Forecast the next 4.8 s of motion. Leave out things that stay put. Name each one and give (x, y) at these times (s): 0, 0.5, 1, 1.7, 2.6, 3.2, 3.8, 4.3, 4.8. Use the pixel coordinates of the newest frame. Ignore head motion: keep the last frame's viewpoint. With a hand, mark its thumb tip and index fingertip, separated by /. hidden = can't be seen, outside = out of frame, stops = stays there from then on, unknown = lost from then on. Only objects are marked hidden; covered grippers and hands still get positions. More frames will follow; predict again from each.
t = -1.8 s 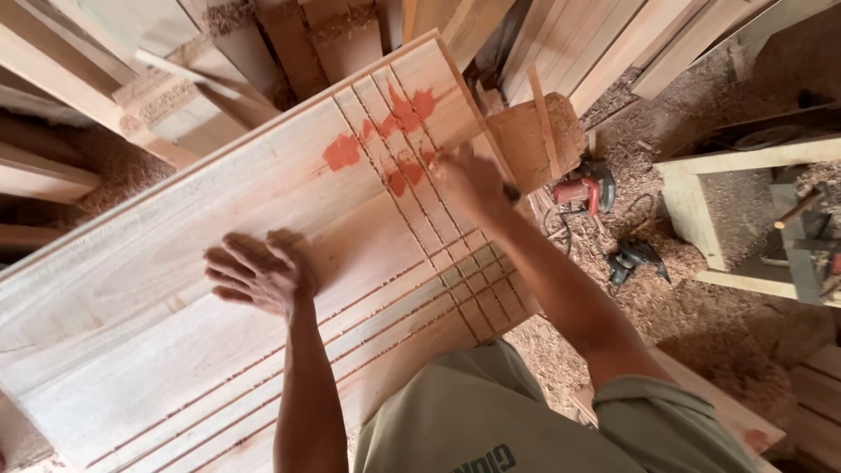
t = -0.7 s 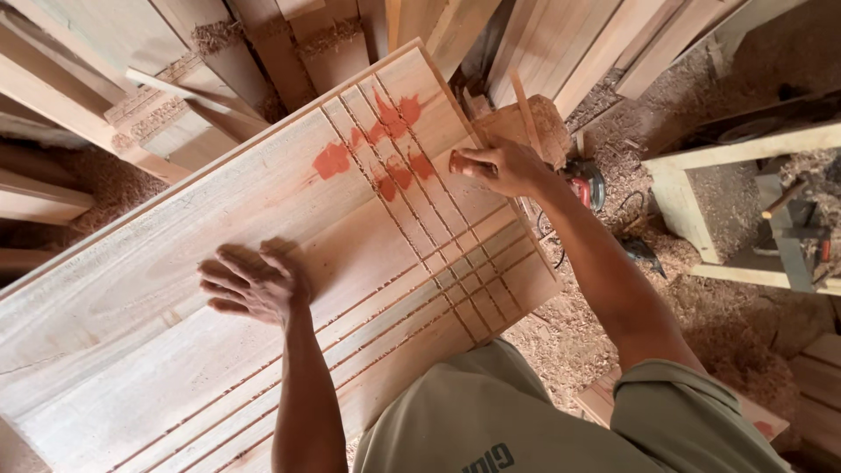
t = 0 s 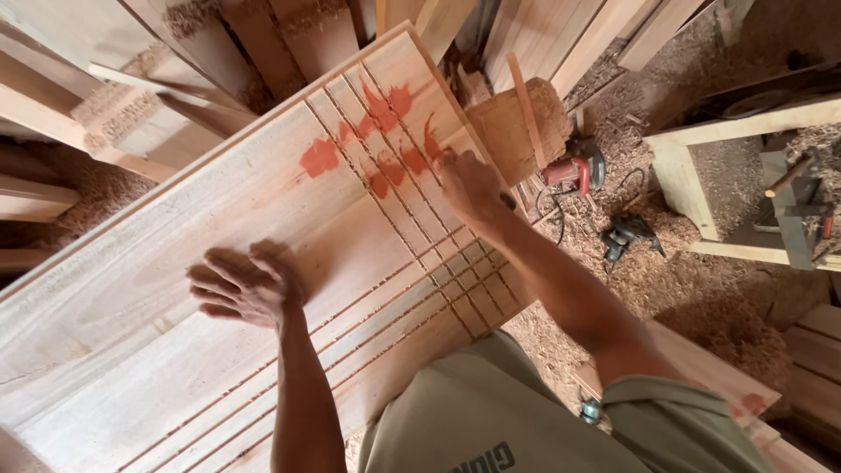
putty knife with red-stained blade: (467, 176) (475, 155) (432, 234) (365, 304) outside outside outside outside outside
left hand: (251, 250)/(200, 256) (248, 254)/(197, 260) (247, 244)/(191, 249) (81, 450)/(76, 444) outside outside outside outside outside
right hand: (447, 163)/(450, 158) (451, 144)/(450, 144) (429, 251)/(409, 219) (366, 322)/(372, 319) outside outside outside outside outside

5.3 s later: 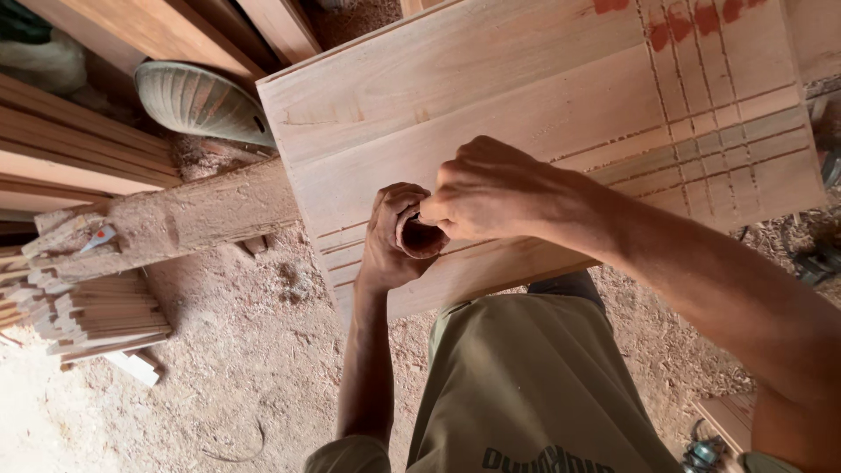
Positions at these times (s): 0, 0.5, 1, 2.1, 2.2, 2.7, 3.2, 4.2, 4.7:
putty knife with red-stained blade: (422, 219) (417, 230) (428, 227) (297, 91) (285, 83) (281, 55) (289, 89) (234, 94) (261, 84)
small cup of red wood filler: (419, 231) (381, 224) (290, 226) (189, 187) stops
left hand: (446, 237)/(419, 198) (406, 214)/(359, 197) (316, 214)/(269, 215) (266, 148)/(265, 158) (262, 146)/(261, 156) (258, 138)/(262, 144) (257, 141)/(258, 147) stops
right hand: (450, 213)/(456, 218) (409, 239)/(407, 225) (445, 238)/(441, 248) (289, 95)/(283, 87) (278, 90)/(264, 81) (276, 76)/(268, 77) (278, 96)/(283, 101) (232, 100)/(250, 113) (253, 100)/(265, 100)

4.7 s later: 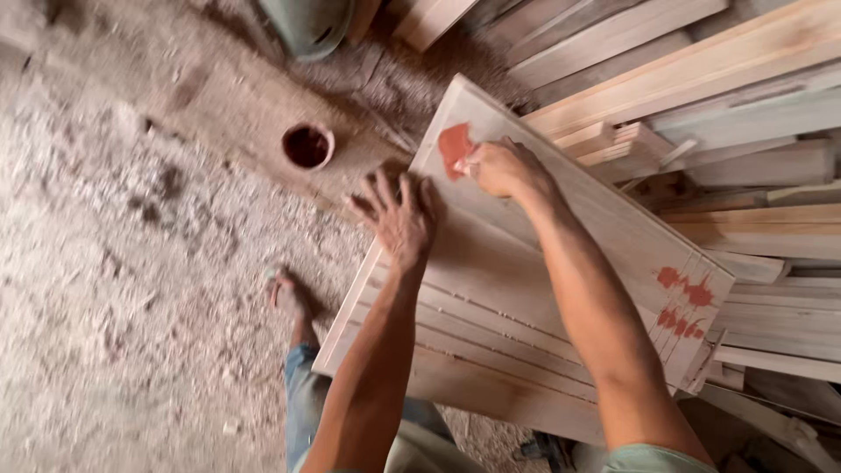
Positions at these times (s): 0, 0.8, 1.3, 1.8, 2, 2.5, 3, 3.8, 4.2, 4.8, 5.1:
putty knife with red-stained blade: (484, 166) (484, 153) (550, 227) (505, 160) (529, 210) (501, 186) (478, 169) (487, 160) (500, 163) (522, 209) (526, 234)
left hand: (424, 185)/(403, 172) (430, 188)/(409, 177) (429, 185)/(409, 176) (433, 189)/(411, 179) (432, 188)/(412, 181) (429, 189)/(407, 179) (418, 203)/(404, 180) stops
right hand: (465, 166)/(464, 169) (478, 162)/(476, 161) (528, 217)/(521, 215) (491, 159)/(493, 160) (514, 203)/(508, 204) (490, 181)/(493, 159) (471, 166)/(472, 157) (481, 160)/(470, 148) (489, 162)/(485, 167) (511, 210)/(501, 212) (513, 235)/(508, 235)

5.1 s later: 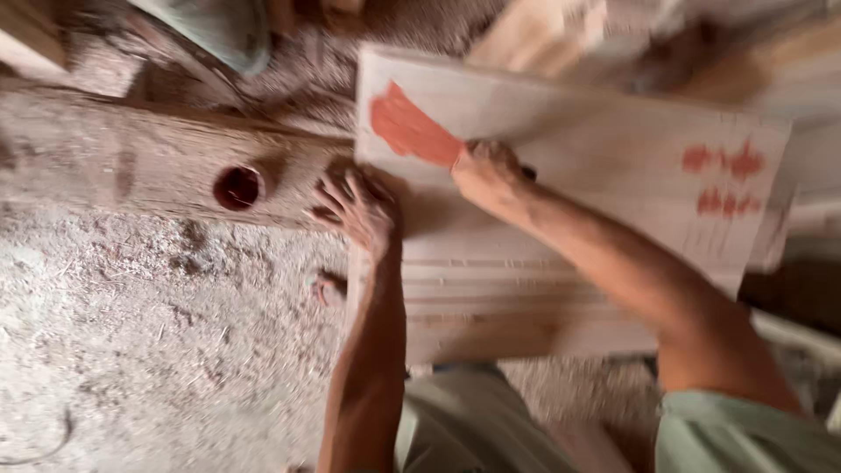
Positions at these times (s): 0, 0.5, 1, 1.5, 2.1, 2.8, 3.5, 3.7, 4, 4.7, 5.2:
putty knife with red-stained blade: (484, 163) (479, 274) (434, 238) (423, 243) (437, 264) (494, 288) (398, 299) (400, 296) (403, 293) (402, 319) (413, 322)
left hand: (362, 179)/(345, 167) (359, 177)/(347, 171) (350, 287)/(333, 282) (351, 302)/(346, 311) (349, 312)/(338, 309) (372, 287)/(355, 272) (347, 319)/(355, 311) (348, 313)/(358, 327) (346, 316)/(352, 328) (347, 315)/(356, 323) (348, 314)/(359, 325)
right hand: (470, 170)/(467, 171) (483, 249)/(462, 256) (433, 245)/(412, 226) (414, 244)/(401, 233) (421, 265)/(410, 260) (492, 284)/(480, 269) (383, 283)/(393, 272) (386, 279)/(396, 274) (388, 281)/(393, 268) (385, 306)/(393, 282) (391, 309)/(396, 295)

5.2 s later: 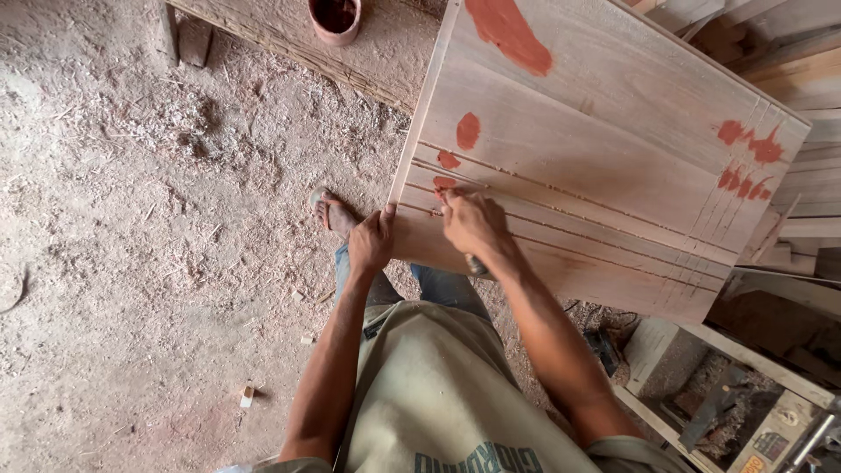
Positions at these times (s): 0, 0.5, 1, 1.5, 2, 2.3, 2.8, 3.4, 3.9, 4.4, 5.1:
putty knife with red-stained blade: (459, 223) (426, 203) (435, 202) (430, 200) (414, 254) (403, 251) (405, 252) (408, 242) (424, 228) (435, 231) (503, 288)
left hand: (388, 208)/(388, 227) (391, 209)/(387, 229) (388, 208)/(385, 228) (388, 208)/(383, 228) (370, 220)/(384, 222) (371, 220)/(390, 227) (370, 218)/(386, 223) (366, 220)/(380, 223) (360, 220)/(375, 224) (355, 221)/(366, 227) (363, 211)/(369, 221)
right hand: (442, 205)/(446, 195) (418, 184)/(426, 171) (423, 184)/(426, 171) (420, 185)/(418, 185) (408, 239)/(419, 217) (393, 240)/(403, 222) (390, 232)/(398, 230) (401, 238)/(404, 221) (413, 223)/(406, 211) (423, 225)/(423, 216) (507, 286)/(491, 272)

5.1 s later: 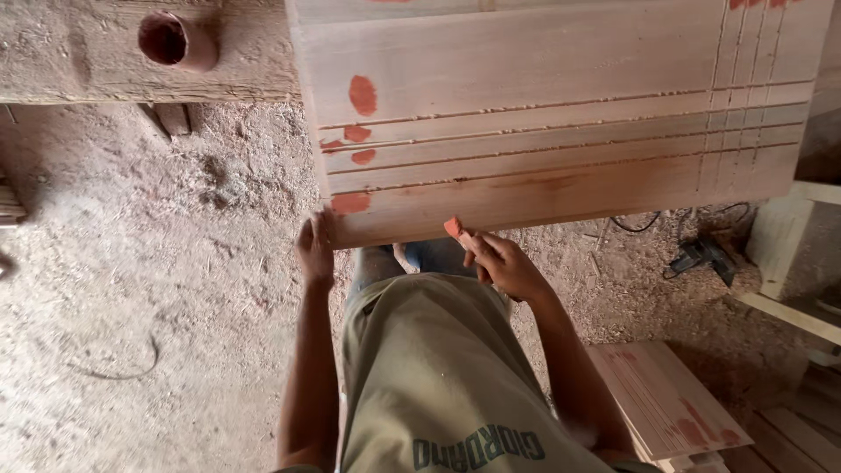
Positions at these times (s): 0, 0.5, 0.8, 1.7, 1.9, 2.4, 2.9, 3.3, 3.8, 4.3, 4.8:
putty knife with red-stained blade: (474, 246) (478, 243) (405, 241) (343, 236) (366, 229) (367, 223) (363, 206) (364, 217) (377, 197) (320, 32) outside
left hand: (314, 217)/(332, 222) (330, 154)/(340, 168) (358, 153)/(361, 167) (367, 152)/(365, 167) (365, 151)/(366, 165) (361, 149)/(361, 163) (360, 148)/(358, 160) (358, 142)/(358, 155) (348, 170)/(354, 181) (341, 214)/(338, 211) (335, 203)/(332, 206)
right hand: (474, 242)/(458, 232) (483, 244)/(470, 229) (408, 239)/(396, 249) (348, 224)/(346, 225) (361, 225)/(384, 217) (355, 223)/(376, 199) (349, 210)/(365, 196) (348, 210)/(361, 195) (379, 199)/(377, 187) (311, 29)/outside outside

